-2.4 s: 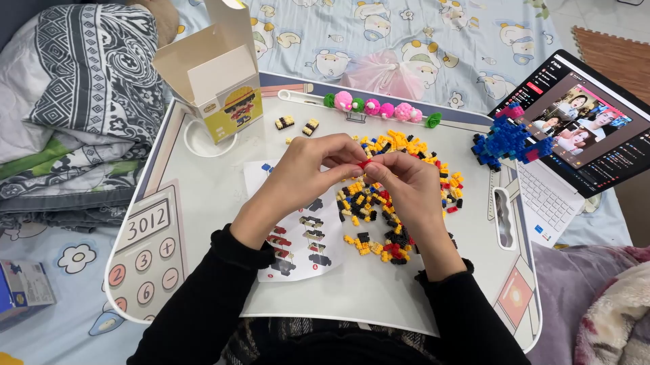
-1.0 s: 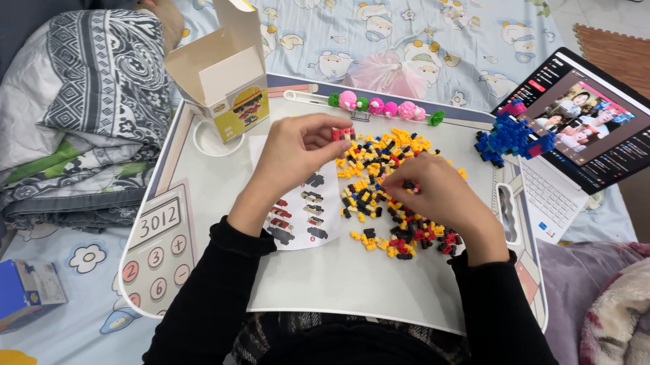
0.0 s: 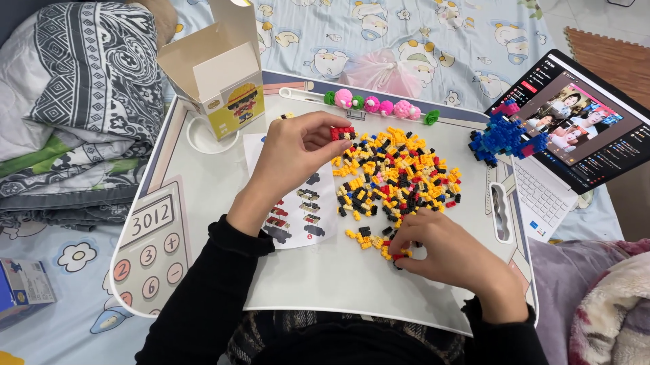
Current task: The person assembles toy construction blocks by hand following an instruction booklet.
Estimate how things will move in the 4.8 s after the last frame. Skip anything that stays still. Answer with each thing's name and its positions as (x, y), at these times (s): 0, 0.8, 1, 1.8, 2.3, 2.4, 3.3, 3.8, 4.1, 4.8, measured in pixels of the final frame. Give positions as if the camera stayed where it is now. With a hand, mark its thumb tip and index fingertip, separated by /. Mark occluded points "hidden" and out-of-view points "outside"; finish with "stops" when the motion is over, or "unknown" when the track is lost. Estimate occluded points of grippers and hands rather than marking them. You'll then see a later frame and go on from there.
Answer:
small red and cream block section: (342, 133) (343, 134) (346, 134) (353, 148) (363, 156) stops
left hand: (347, 145)/(351, 123) (350, 146)/(352, 125) (352, 147)/(354, 124) (357, 161)/(364, 137) (371, 170)/(375, 148) stops
right hand: (394, 264)/(392, 256) (401, 239)/(401, 234) (399, 240)/(400, 233) (385, 173)/(386, 155) (394, 158)/(396, 148) (397, 155)/(394, 150) (396, 156)/(381, 156) (395, 157)/(381, 158) (393, 158)/(381, 160) (386, 158)/(381, 159)

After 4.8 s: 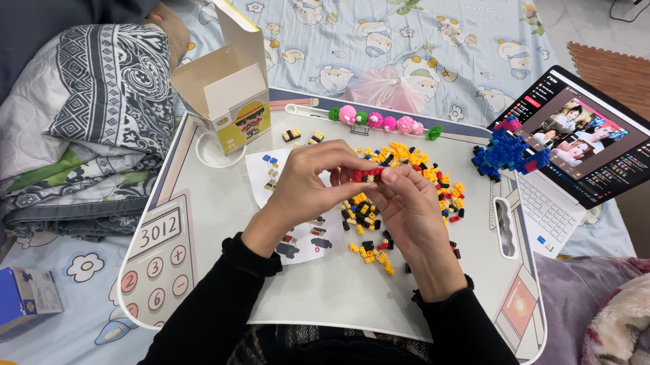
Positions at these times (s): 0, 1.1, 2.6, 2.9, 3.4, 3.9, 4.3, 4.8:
paper instruction sheet: (295, 211) (295, 211) (301, 206) (301, 219) (297, 231) (309, 210) (311, 220) (311, 220)
small red and cream block section: (365, 175) (360, 182) (402, 146) (374, 154) (309, 255) (321, 225) (366, 194) (378, 169)
red, cream, blue and yellow block figure: hidden hidden hidden (323, 149) (331, 155) (329, 126) (344, 149) (358, 166)
left hand: (374, 186)/(376, 167) (369, 193)/(373, 176) (294, 178)/(307, 141) (306, 168)/(317, 147) (323, 159)/(322, 147) (335, 133)/(339, 114) (351, 163)/(349, 140) (361, 184)/(363, 160)
right hand: (388, 174)/(382, 174) (373, 180)/(397, 187) (403, 158)/(409, 139) (377, 165)/(375, 155) (309, 263)/(306, 252) (321, 235)/(318, 222) (365, 207)/(360, 188) (389, 178)/(389, 163)

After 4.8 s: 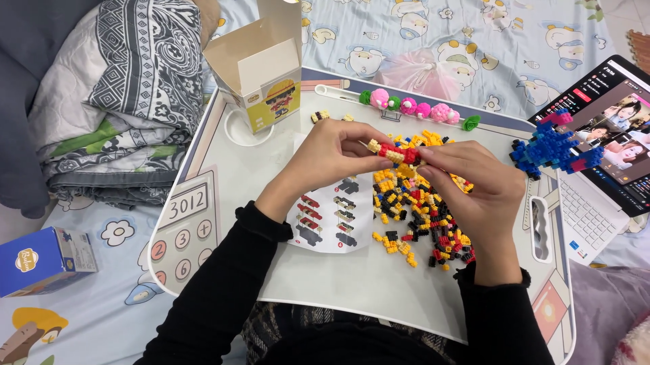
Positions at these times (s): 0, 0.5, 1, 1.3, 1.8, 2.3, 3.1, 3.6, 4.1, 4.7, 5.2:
small red and cream block section: (411, 156) (410, 153) (395, 158) hidden hidden hidden hidden hidden hidden hidden hidden
red, cream, blue and yellow block figure: (389, 152) (396, 161) (389, 158) (391, 147) (407, 160) (410, 165) (413, 167) (416, 172) (412, 176) (413, 177) (420, 160)
left hand: (391, 171)/(395, 146) (394, 181)/(399, 154) (397, 180)/(403, 154) (397, 161)/(398, 146) (409, 182)/(416, 138) (405, 182)/(415, 145) (411, 189)/(417, 149) (405, 183)/(420, 149) (406, 186)/(416, 156) (411, 189)/(419, 161) (417, 195)/(424, 144)
right hand: (422, 167)/(424, 150) (419, 161)/(421, 147) (404, 168)/(404, 153) (391, 191)/(400, 142) (406, 180)/(415, 139) (412, 184)/(419, 144) (413, 186)/(425, 146) (410, 192)/(426, 152) (401, 193)/(416, 155) (405, 193)/(417, 160) (419, 178)/(438, 140)

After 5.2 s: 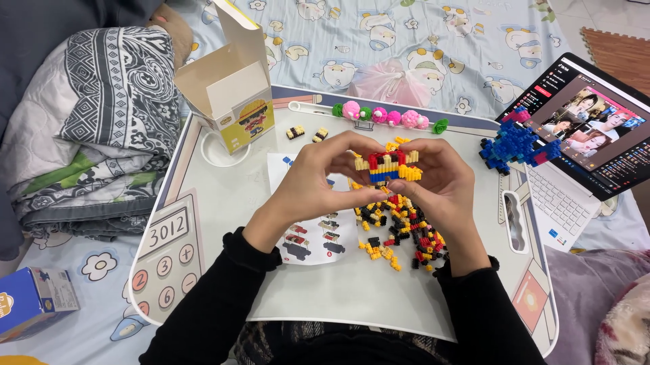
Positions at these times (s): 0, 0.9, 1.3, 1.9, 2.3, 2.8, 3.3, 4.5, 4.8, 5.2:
red, cream, blue and yellow block figure: (387, 166) (393, 166) (389, 167) (389, 172) (386, 171) (332, 128) (315, 137) (308, 138) stops
left hand: (385, 200)/(386, 151) (390, 196)/(387, 157) (389, 193)/(385, 152) (384, 191)/(394, 153) (384, 191)/(390, 150) (325, 140)/(337, 113) (301, 138)/(316, 127) (296, 168)/(281, 148) (282, 169)/(282, 155) (279, 173)/(280, 158)
right hand: (390, 183)/(403, 145) (388, 185)/(396, 156) (388, 183)/(394, 148) (391, 190)/(402, 140) (393, 189)/(397, 151) (379, 182)/(386, 135) (332, 247)/(326, 228) (356, 257)/(341, 240) (367, 224)/(352, 210) (361, 221)/(358, 209)

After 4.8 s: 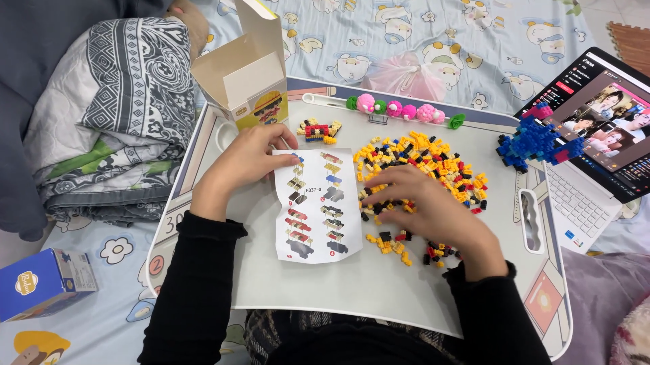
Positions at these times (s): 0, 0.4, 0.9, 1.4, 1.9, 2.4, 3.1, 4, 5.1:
paper instruction sheet: (318, 205) (312, 211) (321, 220) stops
small red brick: hidden hidden (401, 236) (402, 187) (371, 157) (368, 159) (370, 196) (367, 183) (374, 171)
small red brick: hidden hidden hidden hidden hidden hidden (425, 223) (425, 209) (395, 168)
left hand: (293, 162)/(293, 148) (291, 165)/(291, 151) (355, 193)/(359, 178) (409, 204)/(412, 182) (370, 160)/(374, 157) (369, 168)/(374, 152) (371, 201)/(375, 194) (364, 188)/(365, 185) (378, 184)/(381, 165)
right hand: (377, 219)/(362, 205) (371, 216)/(368, 204) (402, 243)/(399, 235) (400, 198)/(400, 187) (403, 193)/(395, 190) (425, 231)/(424, 227) (426, 231)/(422, 223) (430, 219)/(432, 216) (396, 177)/(397, 160)

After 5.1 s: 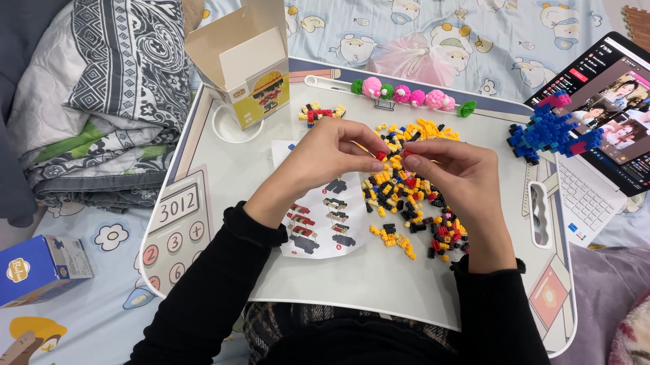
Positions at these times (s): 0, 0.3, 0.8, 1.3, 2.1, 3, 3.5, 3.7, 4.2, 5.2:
small red brick: (381, 156) (387, 161) (391, 152) (346, 91) (400, 142) (401, 146) (400, 147) (401, 146) (394, 150) (388, 151)
small red brick: (403, 153) (404, 159) (405, 151) (425, 140) (415, 145) (408, 148) (405, 150) (405, 149) (400, 152) (394, 153)
left hand: (385, 170)/(388, 149) (387, 175)/(390, 156) (392, 168)/(393, 156) (359, 102)/(351, 98) (404, 157)/(405, 141) (403, 160)/(401, 143) (403, 160)/(403, 144) (407, 162)/(404, 144) (399, 163)/(401, 149) (395, 162)/(395, 150)
right hand: (404, 163)/(406, 144) (398, 170)/(400, 149) (409, 155)/(404, 145) (429, 142)/(424, 132) (424, 145)/(415, 137) (415, 142)/(405, 142) (409, 145)/(403, 144) (407, 146)/(405, 143) (402, 154)/(402, 147) (398, 154)/(397, 148)

